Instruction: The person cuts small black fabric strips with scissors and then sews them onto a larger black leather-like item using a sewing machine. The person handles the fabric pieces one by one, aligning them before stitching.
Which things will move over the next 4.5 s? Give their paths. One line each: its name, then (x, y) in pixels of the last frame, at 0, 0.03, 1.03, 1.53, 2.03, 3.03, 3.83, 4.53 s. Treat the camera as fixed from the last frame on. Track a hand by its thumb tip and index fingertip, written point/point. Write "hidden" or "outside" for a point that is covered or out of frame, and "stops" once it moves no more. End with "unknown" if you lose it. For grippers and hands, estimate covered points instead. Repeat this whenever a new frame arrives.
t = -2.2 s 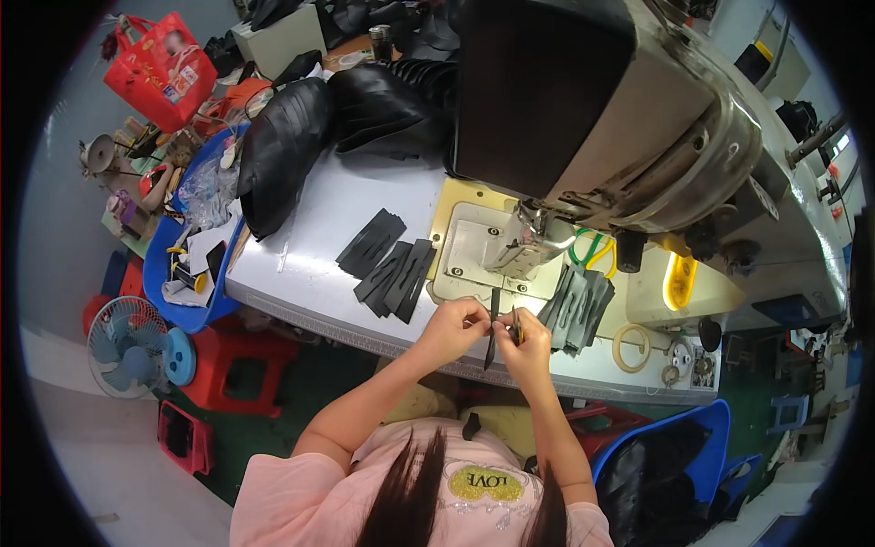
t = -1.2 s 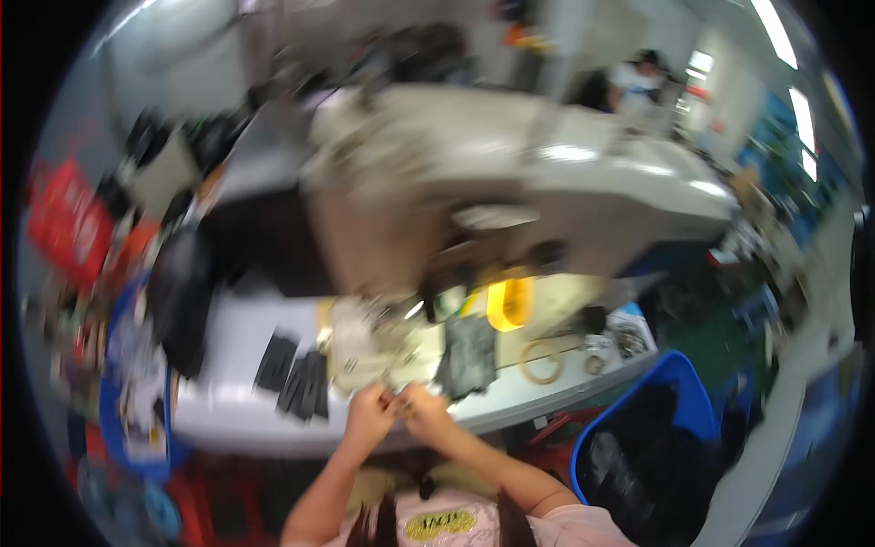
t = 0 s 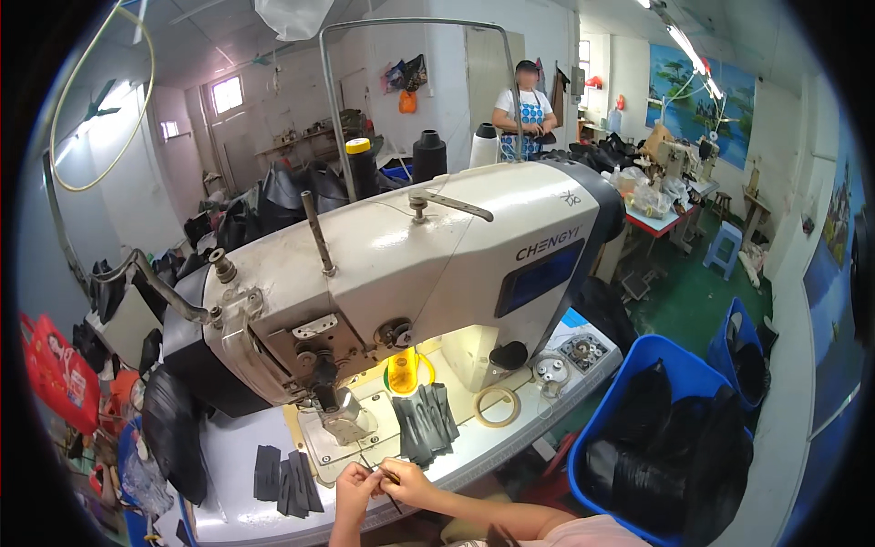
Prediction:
yellow-handled thread snips: (391, 476) (392, 476) (446, 405) (439, 402) (406, 447) (378, 476) (390, 483) (379, 489)
small black fabric strip: (379, 479) (379, 478) (383, 469) (387, 432) stops
small black fabric strip: hidden hidden hidden hidden (300, 467) (354, 467) (367, 474) (361, 478)
left hand: (379, 472)/(371, 478) (380, 472)/(372, 477) (383, 459)/(377, 465) (379, 453)/(369, 441) (308, 480)/(296, 477) (361, 480)/(363, 481) (377, 480)/(373, 487) (374, 488)/(369, 489)
right hand: (382, 480)/(385, 477) (382, 480)/(387, 478) (434, 406)/(435, 409) (428, 402)/(433, 400) (393, 443)/(394, 440) (369, 478)/(371, 475) (380, 485)/(383, 481) (378, 489)/(377, 482)

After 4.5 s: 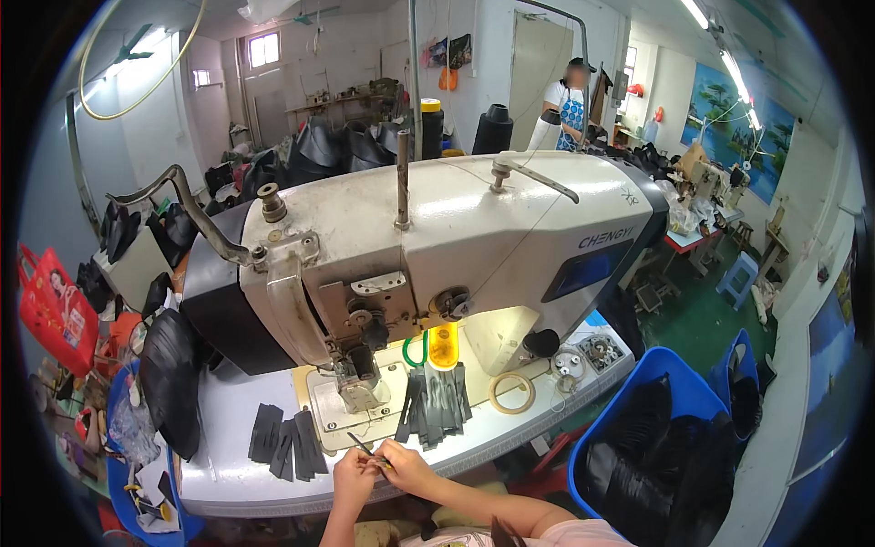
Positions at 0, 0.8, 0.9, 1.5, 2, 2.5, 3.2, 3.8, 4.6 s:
yellow-handled thread snips: (381, 462) (393, 456) (392, 462) (478, 383) (446, 412) (430, 431) (379, 450) (394, 444) (407, 460)
small black fabric strip: (364, 449) (366, 446) (367, 448) (407, 434) (404, 416) (404, 416) (404, 416) hidden hidden
small black fabric strip: hidden hidden hidden hidden (306, 424) (310, 428) (349, 440) (361, 447) (384, 455)
left hand: (375, 461)/(369, 461) (373, 458)/(371, 463) (372, 459)/(370, 465) (396, 431)/(391, 439) (337, 443)/(324, 442) (329, 452)/(323, 448) (356, 457)/(354, 448) (372, 453)/(374, 453) (390, 457)/(388, 461)
right hand: (379, 462)/(380, 455) (378, 461)/(383, 461) (377, 464)/(384, 463) (460, 386)/(461, 393) (435, 410)/(443, 405) (417, 422)/(421, 421) (364, 451)/(364, 449) (379, 449)/(381, 447) (395, 455)/(398, 456)

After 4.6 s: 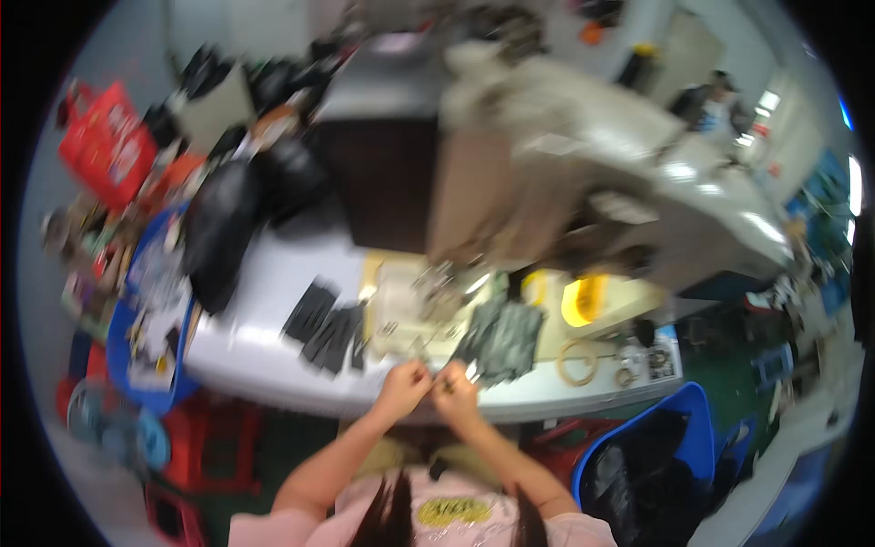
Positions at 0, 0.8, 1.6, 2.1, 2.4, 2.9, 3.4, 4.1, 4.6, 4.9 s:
yellow-handled thread snips: (446, 387) (455, 380) (514, 332) (452, 363) (409, 373) (418, 379) (419, 376) (425, 381) (429, 379) (435, 387)
small black fabric strip: (431, 377) (439, 376) (473, 334) stops
small black fabric strip: hidden hidden hidden (332, 320) (388, 343) (394, 353) (401, 356) (410, 362) (408, 359) (415, 362)
left hand: (427, 377)/(423, 380) (427, 374)/(419, 382) (420, 335)/(412, 323) (344, 338)/(338, 331) (385, 357)/(384, 358) (399, 365)/(401, 367) (402, 370)/(403, 372) (413, 376)/(415, 377) (412, 375)/(414, 378) (420, 379)/(418, 382)
right hand: (435, 377)/(438, 379) (437, 380)/(442, 384) (509, 325)/(516, 322) (440, 357)/(443, 348) (403, 368)/(402, 354) (410, 369)/(412, 364) (418, 377)/(416, 365) (418, 378)/(426, 372) (421, 378)/(425, 374) (426, 379)/(430, 380)

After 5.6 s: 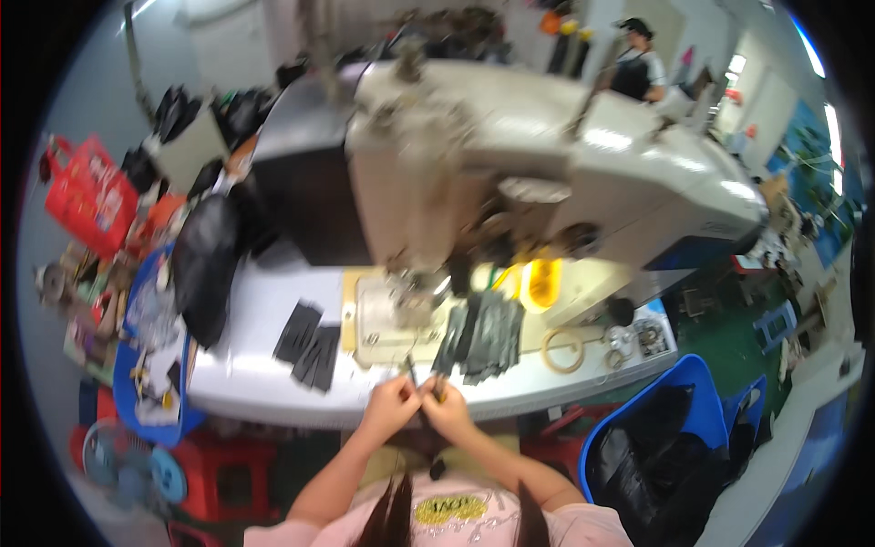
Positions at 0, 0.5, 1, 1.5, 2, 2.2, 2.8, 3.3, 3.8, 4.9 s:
yellow-handled thread snips: (439, 390) (440, 389) (441, 390) (439, 396) (521, 375) (528, 340) (491, 355) (411, 385) (423, 377) (429, 392)
small black fabric strip: (414, 383) (414, 381) (416, 379) (423, 383) (400, 364) (452, 354) (447, 345) hidden hidden hidden
small black fabric strip: hidden hidden hidden hidden (497, 364) (514, 330) (502, 320) stops
small black fabric strip: hidden hidden hidden hidden hidden hidden (323, 356) (327, 348) (385, 362) (401, 370)
left hand: (421, 392)/(410, 397) (421, 388)/(412, 392) (418, 391)/(413, 394) (419, 391)/(415, 393) (402, 365)/(397, 368) (443, 360)/(438, 359) (337, 379)/(325, 367) (340, 370)/(339, 371) (398, 383)/(401, 385) (411, 392)/(408, 395)
right hand: (422, 392)/(421, 391) (421, 392)/(425, 393) (420, 393)/(426, 390) (428, 390)/(430, 390) (501, 362)/(498, 371) (515, 327)/(511, 336) (477, 345)/(480, 351) (405, 383)/(401, 377) (409, 380)/(409, 380) (419, 390)/(421, 386)

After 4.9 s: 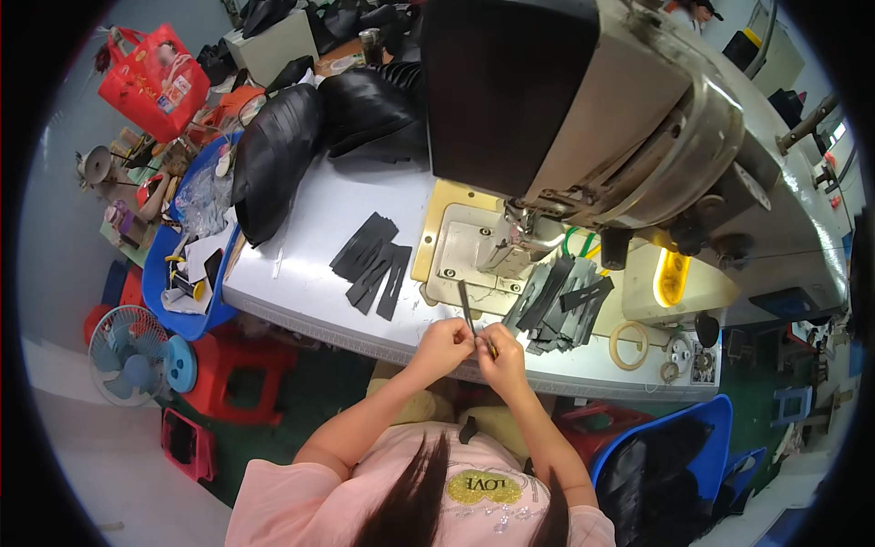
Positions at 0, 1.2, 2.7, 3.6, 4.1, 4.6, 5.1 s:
yellow-handled thread snips: (491, 347) (541, 374) (566, 333) (493, 340) (490, 346) (496, 348) (502, 347)
small black fabric strip: (468, 315) (525, 355) (550, 303) hidden hidden hidden hidden
small black fabric strip: (394, 282) (394, 282) (396, 273) (464, 303) (470, 319) stops
left hand: (470, 340)/(466, 343) (513, 349)/(506, 348) (401, 299)/(392, 291) (466, 328)/(467, 329) (470, 337)/(470, 341) (471, 340)/(470, 344) (477, 341)/(476, 343)
right hand: (481, 342)/(484, 338) (534, 366)/(536, 369) (569, 325)/(564, 301) (477, 328)/(481, 324) (482, 341)/(486, 335) (483, 342)/(487, 338) (491, 342)/(492, 338)

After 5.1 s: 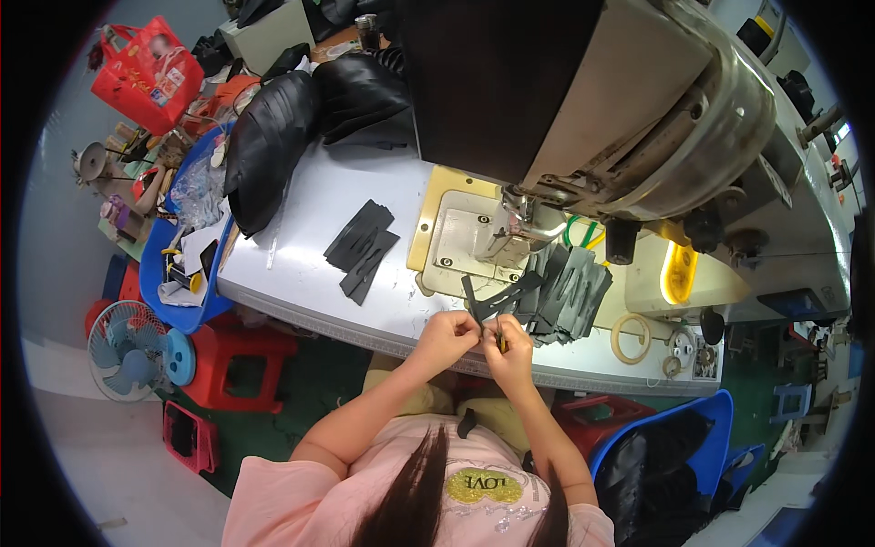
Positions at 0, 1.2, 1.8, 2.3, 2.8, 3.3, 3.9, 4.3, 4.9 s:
yellow-handled thread snips: (500, 339) (529, 354) (601, 302) (612, 301) (622, 301) (633, 300) (615, 272) hidden hidden
small black fabric strip: (474, 309) (513, 338) (555, 291) hidden hidden hidden hidden hidden hidden
small black fabric strip: hidden hidden hidden (541, 268) (550, 263) (593, 282) hidden hidden hidden
left hand: (475, 332)/(473, 335) (506, 338)/(497, 341) (553, 291)/(541, 286) (503, 306)/(503, 293) (521, 318)/(518, 322) (551, 291)/(546, 286) (550, 333)/(526, 279) (543, 360)/(558, 297) (580, 331)/(596, 286)
right hand: (489, 334)/(490, 330) (512, 344)/(515, 345) (590, 294)/(591, 293) (546, 246)/(547, 239) (571, 238)/(575, 239) (647, 265)/(642, 255) (598, 263)/(603, 255) (587, 323)/(592, 307) (604, 298)/(607, 286)

